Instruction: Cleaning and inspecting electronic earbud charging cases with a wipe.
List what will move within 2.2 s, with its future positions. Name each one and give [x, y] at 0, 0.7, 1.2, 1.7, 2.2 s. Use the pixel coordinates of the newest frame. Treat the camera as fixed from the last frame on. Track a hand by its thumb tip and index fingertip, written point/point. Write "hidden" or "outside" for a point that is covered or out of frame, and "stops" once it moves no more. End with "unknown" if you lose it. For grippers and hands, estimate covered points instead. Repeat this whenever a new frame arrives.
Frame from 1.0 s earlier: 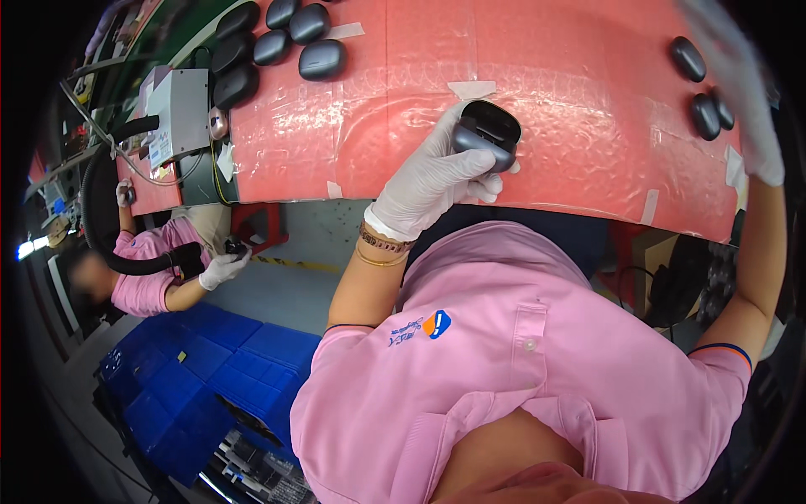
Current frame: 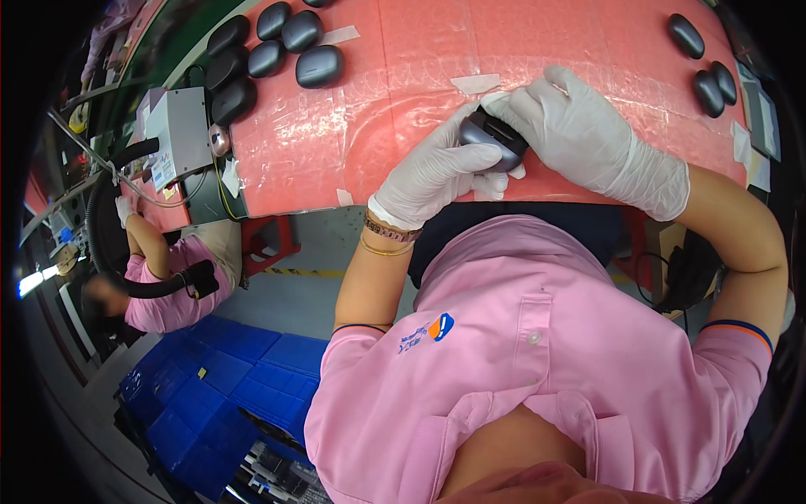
dark gray earbud charging case: [492, 139] [494, 121] [496, 126] stops
small white wipe: hidden [487, 131] [549, 109] [493, 143] [506, 124]
left hand: [496, 151]/[506, 106] [501, 155]/[487, 79] [498, 166]/[480, 81] [491, 157]/[491, 87] [490, 157]/[488, 83]
right hand: [532, 128]/[503, 102] [520, 162]/[482, 130] [579, 135]/[543, 107] [524, 160]/[489, 130] [538, 154]/[503, 123]

